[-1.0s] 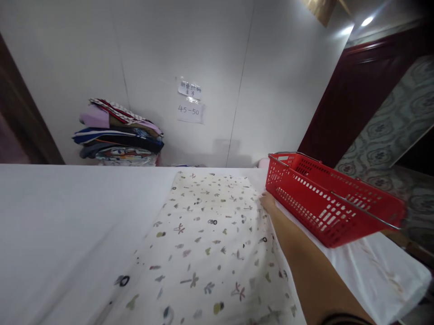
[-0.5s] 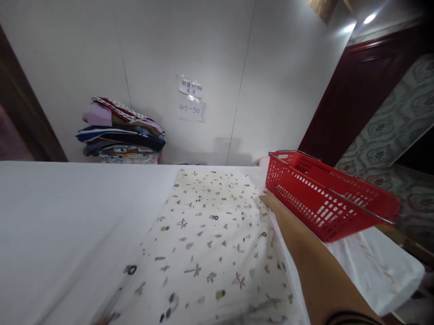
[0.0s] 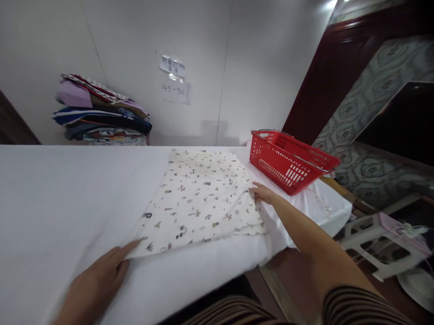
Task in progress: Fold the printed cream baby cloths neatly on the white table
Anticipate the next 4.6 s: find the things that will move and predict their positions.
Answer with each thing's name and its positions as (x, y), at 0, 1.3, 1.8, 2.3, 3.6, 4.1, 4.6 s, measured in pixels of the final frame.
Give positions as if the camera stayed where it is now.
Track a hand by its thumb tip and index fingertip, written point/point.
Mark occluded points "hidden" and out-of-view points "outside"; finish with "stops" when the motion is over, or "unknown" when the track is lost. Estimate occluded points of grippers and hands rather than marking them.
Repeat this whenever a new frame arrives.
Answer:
printed cream baby cloth: (202, 193) (204, 194) (206, 196) (205, 196) (201, 101) (158, 198) (144, 213)
left hand: (126, 256)/(136, 241) (120, 259)/(125, 238) (124, 256)/(129, 241) (129, 240)/(128, 236) (107, 6)/(123, 28) (20, 202)/(27, 206) (28, 238)/(20, 235)
right hand: (248, 189)/(253, 182) (264, 225)/(266, 211) (261, 227)/(267, 229) (262, 220)/(265, 222) (266, 96)/(269, 91) (197, 245)/(198, 238) (174, 278)/(176, 267)

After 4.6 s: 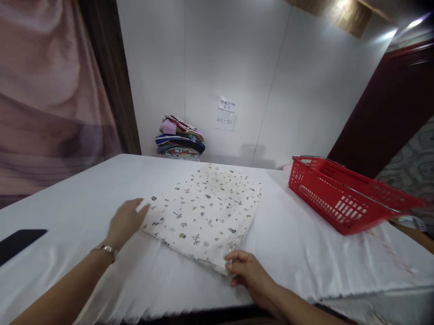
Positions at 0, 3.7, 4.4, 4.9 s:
printed cream baby cloth: (207, 209) (232, 191) (232, 199) (231, 199)
left hand: (152, 208)/(146, 206) (175, 206)/(174, 203) (163, 226)/(168, 218) (227, 230)/(227, 229)
right hand: (226, 267)/(226, 260) (295, 214)/(296, 211) (295, 233)/(293, 233) (274, 234)/(270, 233)

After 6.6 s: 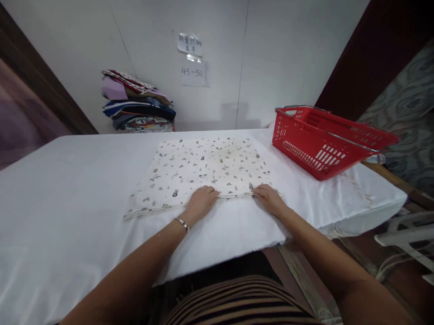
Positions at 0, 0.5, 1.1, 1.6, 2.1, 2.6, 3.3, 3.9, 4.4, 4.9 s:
left hand: (216, 197)/(218, 196) (214, 193)/(218, 194) (228, 193)/(229, 197) (228, 196)/(232, 198) (229, 196)/(231, 200) (229, 195)/(231, 198) (233, 200)/(238, 196) (235, 200)/(237, 198) stops
right hand: (255, 193)/(250, 194) (259, 191)/(255, 193) (257, 194)/(252, 196) (255, 194)/(251, 195) (252, 197)/(249, 197) (250, 195)/(246, 195) (255, 199)/(251, 199) (281, 188)/(283, 195) (282, 187)/(283, 190) (278, 187)/(280, 191)

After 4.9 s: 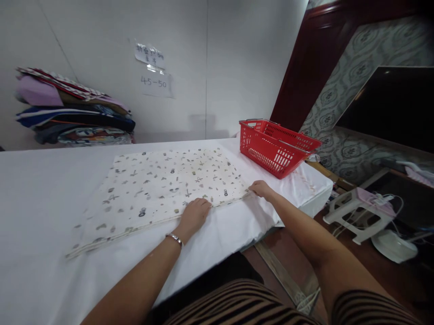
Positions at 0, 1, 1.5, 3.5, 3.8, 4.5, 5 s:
printed cream baby cloth: (174, 182) (173, 184) (185, 185) (189, 187) (188, 187) (183, 185) (179, 189)
left hand: (209, 208)/(211, 208) (205, 208)/(208, 209) (198, 213)/(199, 214) (93, 248)/(86, 256) (93, 240)/(90, 248) (100, 245)/(95, 250) (63, 265)/(62, 257)

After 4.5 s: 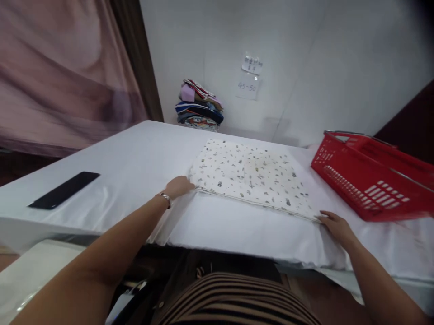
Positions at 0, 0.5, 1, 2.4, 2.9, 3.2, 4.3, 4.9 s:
left hand: (192, 187)/(188, 189) (177, 189)/(177, 184) (198, 187)/(196, 185) (233, 204)/(233, 205) (235, 200)/(234, 202) (234, 198)/(232, 201) (244, 206)/(246, 208) (244, 205)/(246, 207)
right hand: (318, 215)/(319, 213) (318, 220)/(315, 211) (294, 211)/(290, 207) (259, 210)/(257, 211) (259, 208)/(256, 209) stops

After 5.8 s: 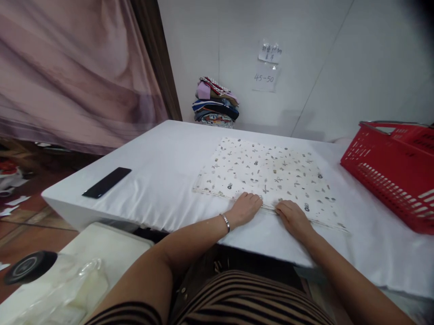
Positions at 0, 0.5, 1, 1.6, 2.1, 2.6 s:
left hand: (255, 205)/(258, 206) (239, 196)/(244, 195) (224, 195)/(234, 192) (234, 197)/(236, 199) (230, 198)/(229, 202) (268, 207)/(269, 207)

